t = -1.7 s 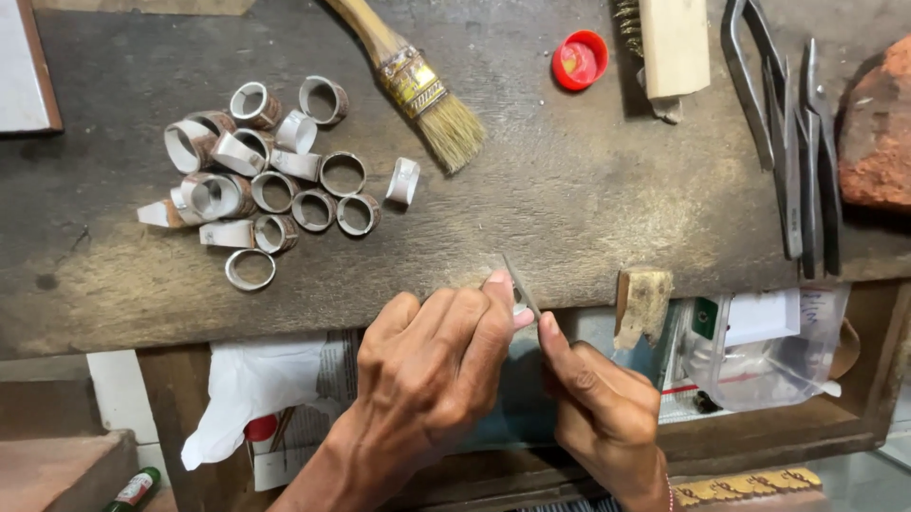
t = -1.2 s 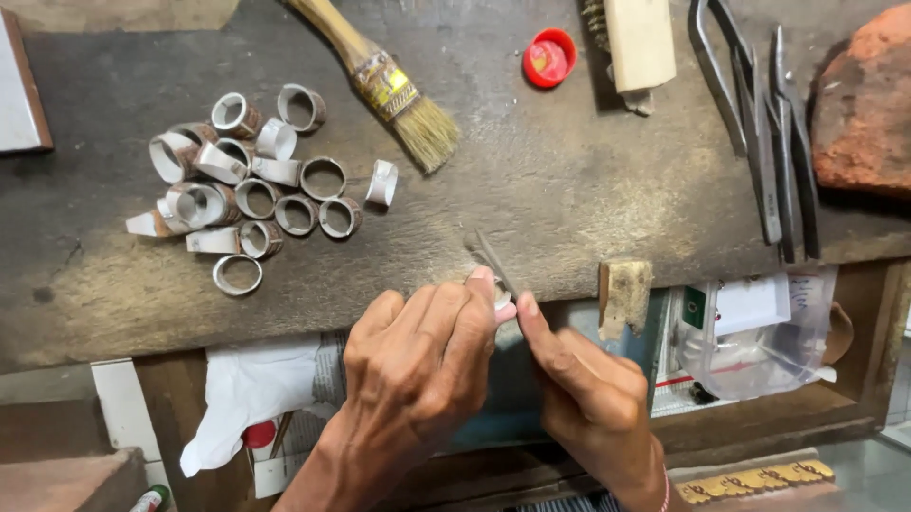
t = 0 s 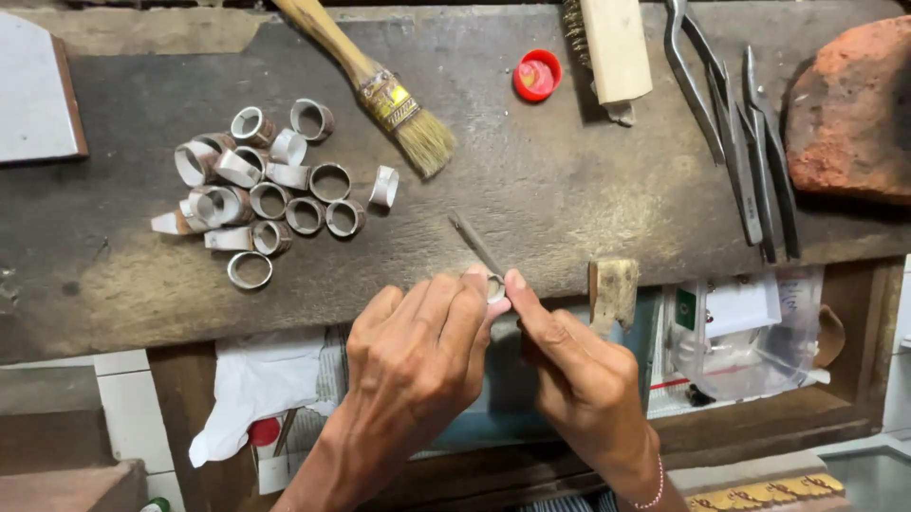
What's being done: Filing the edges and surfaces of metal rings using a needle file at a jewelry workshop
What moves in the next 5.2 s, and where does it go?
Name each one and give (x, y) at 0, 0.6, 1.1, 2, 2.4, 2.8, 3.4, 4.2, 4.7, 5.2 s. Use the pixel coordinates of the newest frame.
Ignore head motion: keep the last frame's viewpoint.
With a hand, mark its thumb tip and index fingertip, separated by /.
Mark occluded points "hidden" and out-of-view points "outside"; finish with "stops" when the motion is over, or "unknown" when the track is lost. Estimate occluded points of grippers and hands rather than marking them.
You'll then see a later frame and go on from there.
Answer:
needle file with red handle: (498, 272) (517, 297) (513, 310) (521, 316) (514, 296) (532, 292) (525, 309) (513, 288) (517, 293) (519, 298)
right hand: (532, 328)/(519, 283) (525, 345)/(533, 298) (530, 348)/(520, 313) (543, 363)/(529, 321) (540, 351)/(531, 308) (554, 357)/(554, 310) (555, 368)/(540, 323) (552, 350)/(530, 302) (551, 356)/(533, 309) (552, 352)/(532, 312)

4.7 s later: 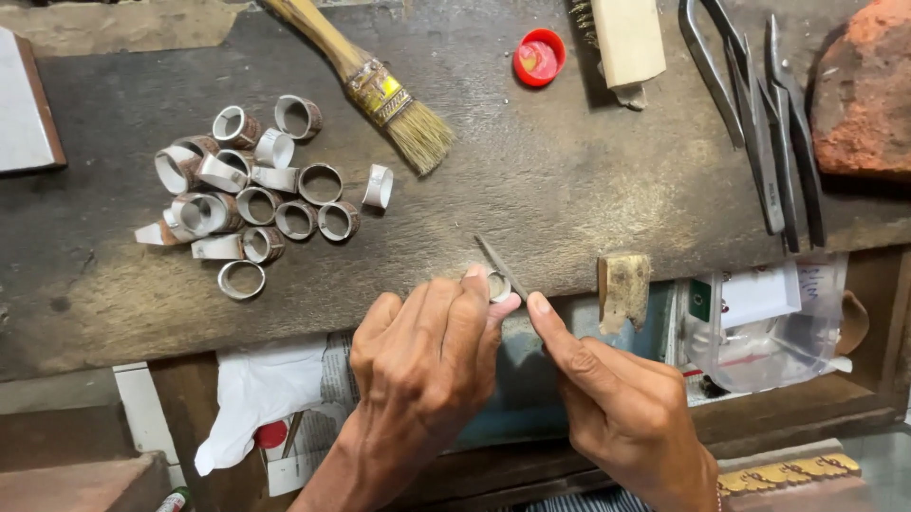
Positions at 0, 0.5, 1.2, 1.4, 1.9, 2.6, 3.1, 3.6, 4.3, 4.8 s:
needle file with red handle: (520, 290) (522, 295) (530, 309) (500, 273) (501, 272) (524, 306) (525, 311) (512, 290) (522, 309) (507, 278)
right hand: (558, 355)/(537, 308) (558, 351)/(536, 311) (570, 364)/(544, 323) (544, 332)/(521, 284) (551, 329)/(520, 284) (563, 349)/(539, 311) (574, 354)/(536, 321) (566, 334)/(528, 299) (576, 353)/(531, 320) (563, 330)/(520, 292)

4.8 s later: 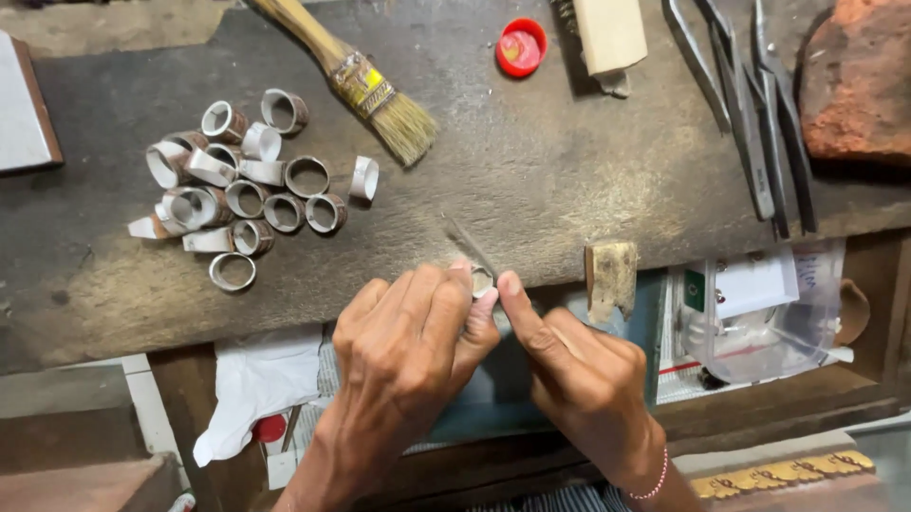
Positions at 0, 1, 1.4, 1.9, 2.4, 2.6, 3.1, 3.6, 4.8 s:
needle file with red handle: (492, 272) (522, 281) (526, 300) (512, 293) (505, 287) (505, 271) (506, 287) (512, 284) (499, 275)
right hand: (549, 322)/(505, 284) (544, 315)/(539, 281) (541, 343)/(540, 304) (558, 333)/(523, 300) (542, 340)/(514, 301) (554, 324)/(516, 285) (548, 337)/(518, 298) (563, 335)/(523, 297) (537, 328)/(514, 291)

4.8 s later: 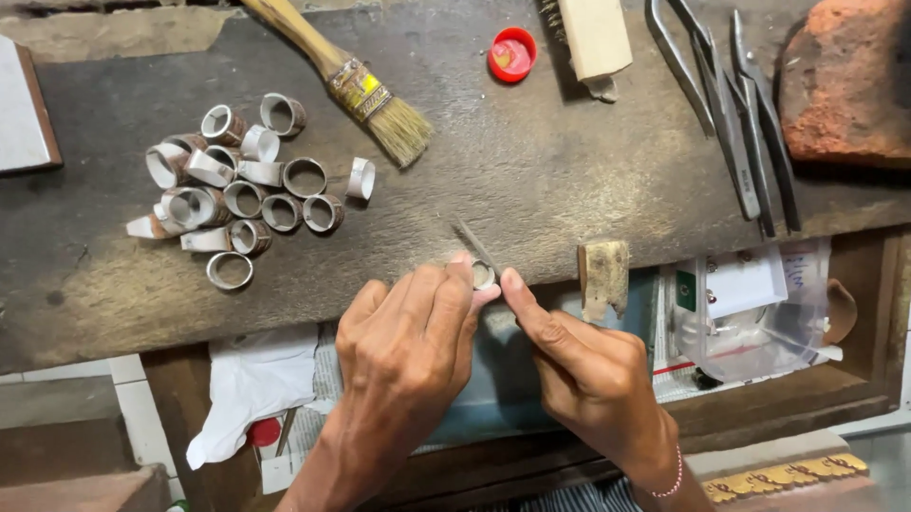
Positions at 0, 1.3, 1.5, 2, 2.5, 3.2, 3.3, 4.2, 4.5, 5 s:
silver metal ring: (481, 274) (481, 275) (482, 278) (483, 270) (482, 273) (483, 274) (480, 275) (545, 355) (542, 350) (533, 350)
needle file with red handle: (497, 272) (503, 288) (505, 287) (507, 283) (509, 288) (512, 288) (512, 281) (560, 332) (551, 337) (532, 352)
left hand: (488, 283)/(467, 263) (483, 284)/(471, 271) (485, 282)/(470, 276) (480, 281)/(471, 262) (482, 281)/(471, 254) (499, 284)/(468, 251) (493, 286)/(468, 256) (543, 380)/(546, 344) (526, 360)/(528, 338) (518, 350)/(536, 332)
right hand: (535, 324)/(511, 286) (537, 344)/(514, 299) (555, 335)/(515, 298) (543, 343)/(518, 303) (545, 338)/(519, 299) (527, 330)/(522, 294) (535, 325)/(525, 290) (557, 357)/(561, 333) (542, 362)/(558, 345) (548, 380)/(549, 356)

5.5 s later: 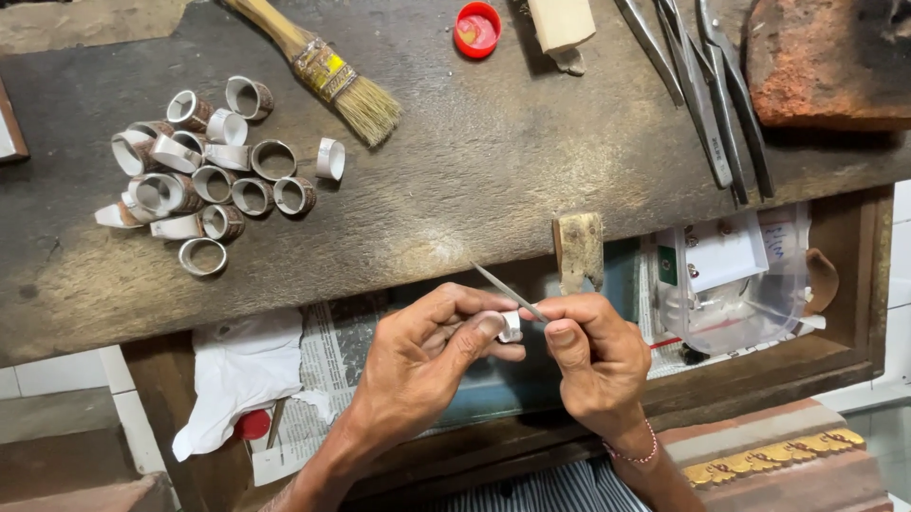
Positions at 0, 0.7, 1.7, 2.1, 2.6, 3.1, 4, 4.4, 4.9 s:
needle file with red handle: (532, 310) (530, 305) (528, 303) (526, 304) (502, 325) (509, 322) (526, 321) (532, 312) (544, 303)
left hand: (497, 324)/(512, 311) (500, 335)/(509, 302) (501, 338)/(504, 301) (501, 337)/(502, 299) (502, 343)/(505, 301) (504, 343)/(517, 291) (498, 362)/(491, 332) (504, 368)/(494, 333) (511, 351)/(515, 308)
right hand: (557, 324)/(538, 315) (557, 317)/(539, 309) (556, 316)/(536, 311) (553, 319)/(533, 311) (524, 345)/(523, 324) (521, 339)/(525, 326) (535, 342)/(532, 330) (538, 334)/(531, 320) (544, 324)/(541, 307)

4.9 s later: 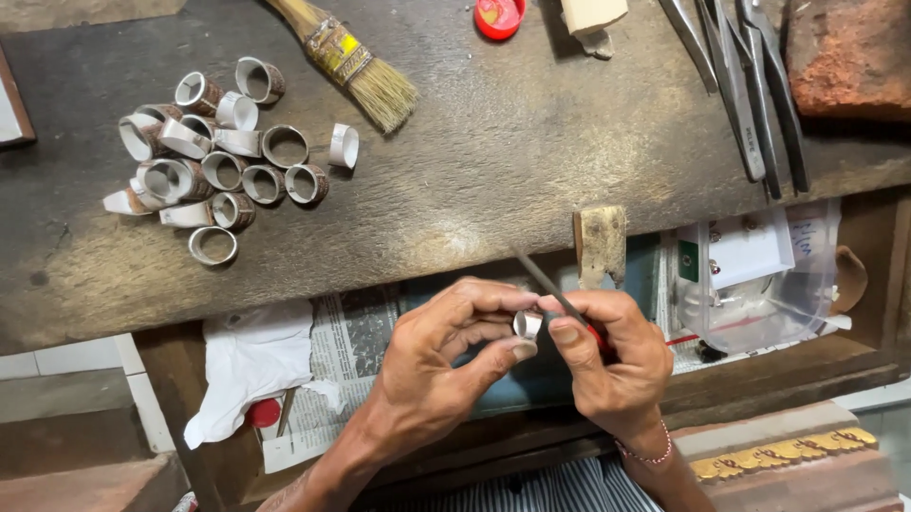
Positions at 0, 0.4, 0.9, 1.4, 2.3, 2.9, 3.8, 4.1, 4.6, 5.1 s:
silver metal ring: (527, 324) (522, 321) (520, 320) (520, 316) (511, 317) (508, 315) (458, 253) (458, 249) (473, 249) (608, 207)
needle file with red handle: (561, 299) (568, 281) (556, 284) (548, 288) (524, 298) (518, 293) (538, 268) (535, 270) (547, 291) (646, 277)
left hand: (527, 348)/(532, 304) (522, 347)/(522, 304) (522, 347)/(519, 305) (523, 344)/(516, 297) (522, 338)/(509, 302) (523, 335)/(509, 300) (470, 264)/(460, 222) (466, 257)/(456, 231) (482, 259)/(470, 236) (620, 226)/(611, 188)
right hand: (560, 321)/(557, 303) (571, 311)/(561, 291) (563, 312)/(550, 291) (554, 316)/(544, 295) (536, 325)/(535, 299) (534, 323)/(531, 296) (572, 308)/(553, 269) (572, 312)/(548, 273) (566, 332)/(558, 293) (673, 320)/(662, 279)

